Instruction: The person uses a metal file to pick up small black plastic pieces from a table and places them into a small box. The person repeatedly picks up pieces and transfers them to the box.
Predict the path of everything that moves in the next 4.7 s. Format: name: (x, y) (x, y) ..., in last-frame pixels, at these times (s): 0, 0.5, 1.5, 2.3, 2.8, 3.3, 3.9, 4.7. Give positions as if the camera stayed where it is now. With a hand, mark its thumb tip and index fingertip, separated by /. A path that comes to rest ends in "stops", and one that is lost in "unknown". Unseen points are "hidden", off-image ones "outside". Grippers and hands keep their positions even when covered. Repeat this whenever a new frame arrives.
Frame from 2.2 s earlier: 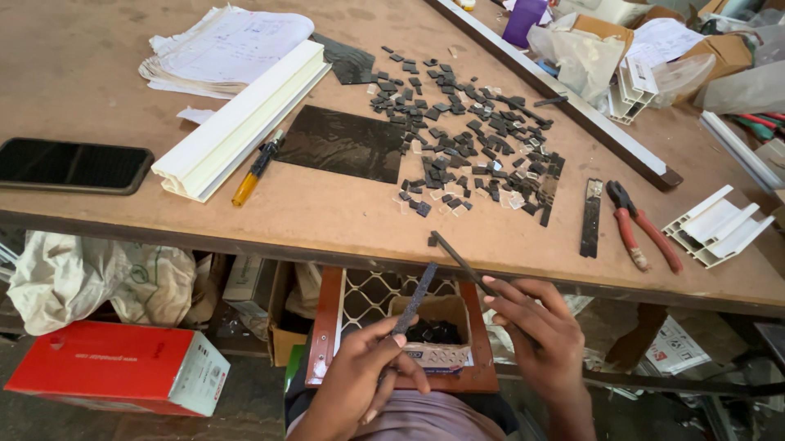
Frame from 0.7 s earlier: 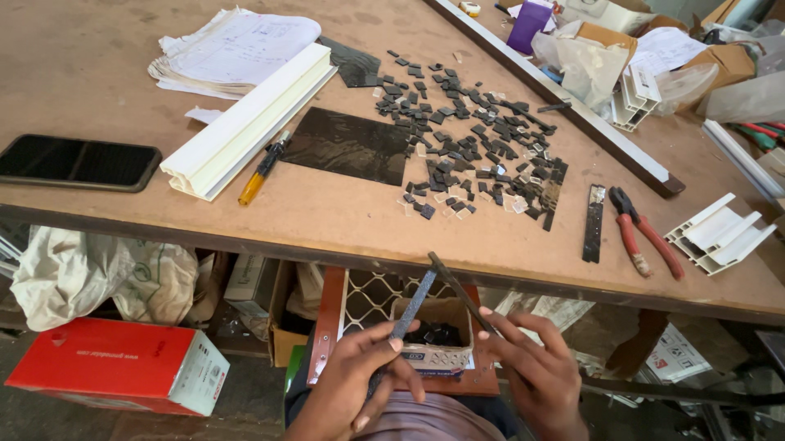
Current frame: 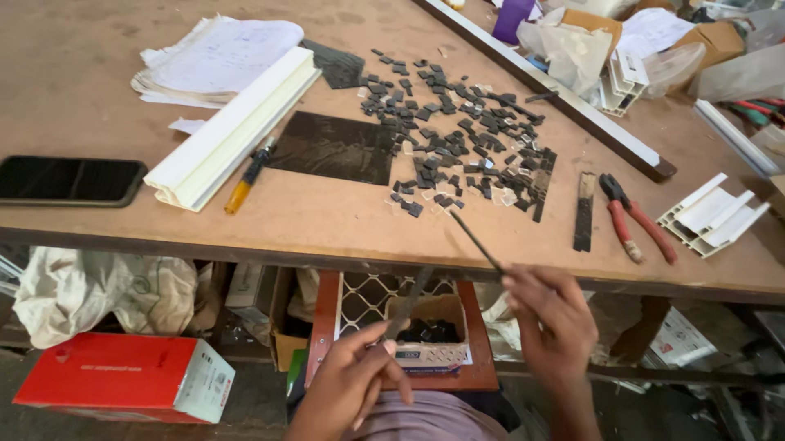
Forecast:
long dark metal file: (491, 260) (482, 252) (479, 294) (500, 236) (493, 269) (481, 266) (495, 260) (467, 250)
flat blue-grey metal file: (400, 318) (394, 311) (400, 317) (389, 328) (396, 323) (393, 325) (385, 325) (380, 324)
left hand: (386, 343)/(407, 322) (381, 334)/(403, 321) (391, 335)/(413, 324) (374, 358)/(393, 335) (381, 354)/(400, 329) (380, 351)/(396, 333) (376, 345)/(394, 330) (368, 349)/(388, 334)
right hand: (510, 291)/(508, 279) (500, 284)/(493, 260) (509, 338)/(502, 317) (517, 268)/(516, 248) (517, 307)/(515, 287) (508, 303)/(505, 288) (516, 293)/(516, 275) (480, 276)/(478, 248)

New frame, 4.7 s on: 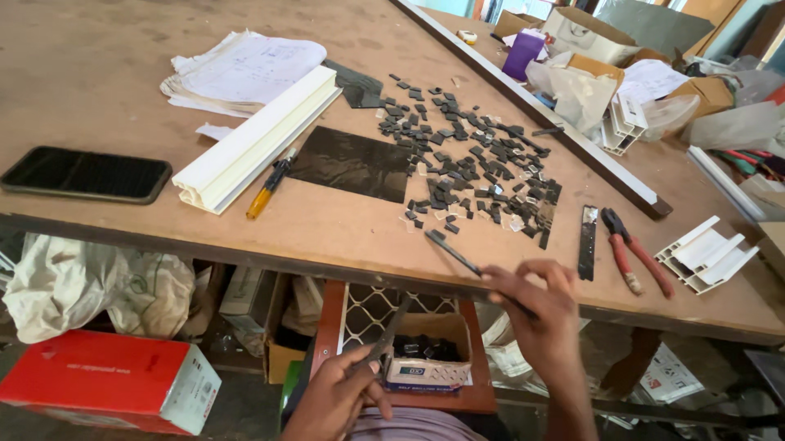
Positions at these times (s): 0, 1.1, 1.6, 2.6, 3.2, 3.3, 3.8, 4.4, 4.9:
long dark metal file: (476, 271) (488, 263) (508, 279) (477, 244) (479, 290) (456, 258) (479, 209) (524, 265) (523, 298)
flat blue-grey metal file: (384, 341) (379, 345) (381, 342) (377, 345) (385, 352) (385, 354) (382, 355) (381, 351) (395, 352)
left hand: (373, 365)/(391, 352) (369, 370)/(386, 357) (368, 370)/(384, 363) (364, 375)/(380, 358) (371, 379)/(387, 363) (372, 378)/(387, 363) (372, 381)/(385, 363) (366, 381)/(381, 368) (380, 386)/(391, 367)
right hand: (488, 296)/(487, 269) (496, 289)/(495, 267) (535, 320)/(542, 295) (486, 264)/(484, 248) (495, 328)/(496, 308) (461, 276)/(463, 262) (488, 229)/(490, 212) (531, 284)/(528, 262) (535, 326)/(543, 304)

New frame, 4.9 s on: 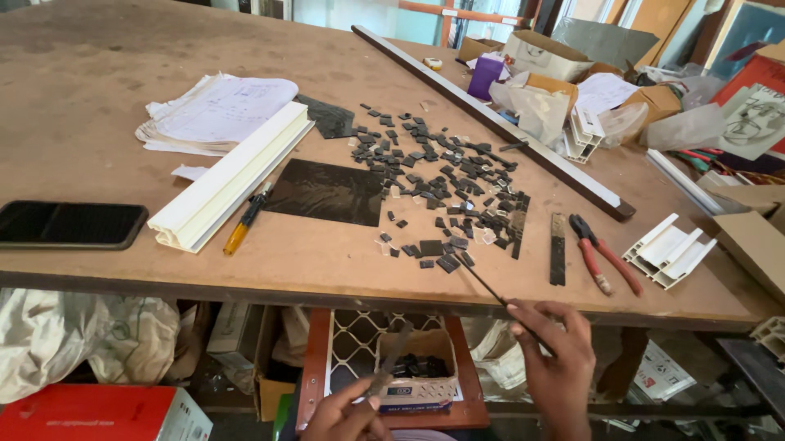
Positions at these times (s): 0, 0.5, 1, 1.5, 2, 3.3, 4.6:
long dark metal file: (499, 299) (506, 296) (478, 287) (466, 293) (471, 311) (451, 287) (476, 320)
flat blue-grey metal file: (386, 365) (404, 370) (392, 365) (381, 357) (390, 354) (378, 372) (383, 369)
small black plastic piece: (427, 263) (427, 263) (427, 263) (416, 270) (417, 281) hidden hidden
left hand: (374, 400)/(384, 380) (395, 405)/(407, 387) (384, 398)/(399, 383) (370, 387)/(386, 377) (382, 377)/(399, 367) (361, 402)/(373, 390) (366, 401)/(379, 388)
right hand: (514, 325)/(518, 303) (514, 314)/(520, 297) (497, 306)/(496, 294) (491, 323)/(488, 305) (497, 342)/(495, 321) (473, 317)/(466, 292) (504, 357)/(497, 332)

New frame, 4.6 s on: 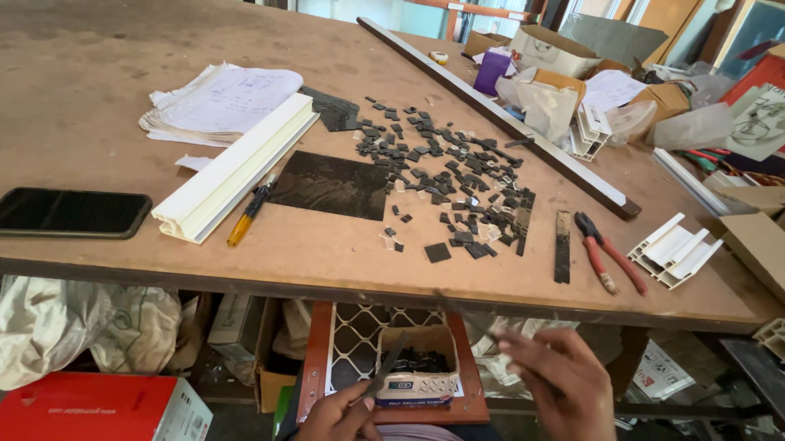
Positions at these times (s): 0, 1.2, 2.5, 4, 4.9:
long dark metal file: (483, 323) (503, 330) (560, 299) (511, 319) (493, 318)
right hand: (510, 362)/(505, 337) (525, 363)/(530, 341) (568, 322)/(574, 310) (523, 344)/(529, 329) (505, 344)/(511, 326)

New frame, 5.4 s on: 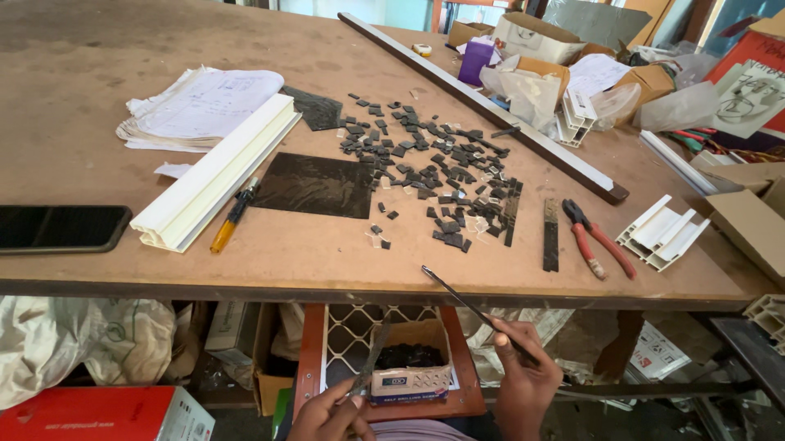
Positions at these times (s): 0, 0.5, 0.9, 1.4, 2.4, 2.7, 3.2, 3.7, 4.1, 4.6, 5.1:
long dark metal file: (480, 316) (481, 316) (484, 324) (524, 271) (452, 283) (404, 247) (460, 260) (496, 304) (481, 228) (463, 188) (493, 277)
flat blue-grey metal file: (369, 364) (369, 365) (369, 364) (378, 364) (372, 372) (368, 368) (373, 371) (381, 374) (378, 367) (379, 371) (403, 374)
left hand: (356, 397)/(369, 381) (356, 396)/(369, 380) (356, 397)/(369, 382) (364, 399)/(375, 380) (364, 397)/(376, 385) (361, 397)/(375, 386) (365, 398)/(379, 388) (371, 402)/(385, 394) (366, 401)/(379, 392) (369, 398)/(382, 391) (386, 411)/(398, 400)
right hand: (494, 334)/(495, 318) (500, 334)/(497, 321) (509, 339)/(507, 325) (531, 284)/(540, 271) (468, 293)/(476, 283) (418, 257)/(417, 250) (472, 277)/(471, 266) (504, 319)/(511, 310) (492, 240)/(494, 230) (470, 189)/(470, 179) (503, 291)/(505, 278)

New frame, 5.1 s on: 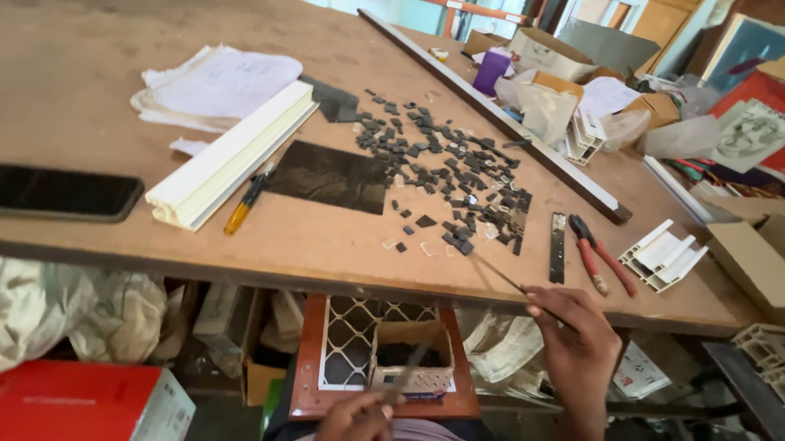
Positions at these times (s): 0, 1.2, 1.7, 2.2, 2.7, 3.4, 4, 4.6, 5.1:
long dark metal file: (522, 290) (500, 323) (506, 297) (516, 281) (517, 295) (521, 321) (513, 330) (509, 333) (523, 359)
black plastic square: hidden hidden (514, 247) (514, 247) (514, 247) (514, 247) (514, 247) (493, 288) (496, 307)
right hand: (530, 305)/(536, 292) (512, 354)/(515, 339) (524, 338)/(525, 327) (522, 301)/(531, 286) (522, 315)/(530, 302) (533, 349)/(543, 336) (527, 356)/(535, 346) (522, 362)/(528, 351) (529, 374)/(534, 366)

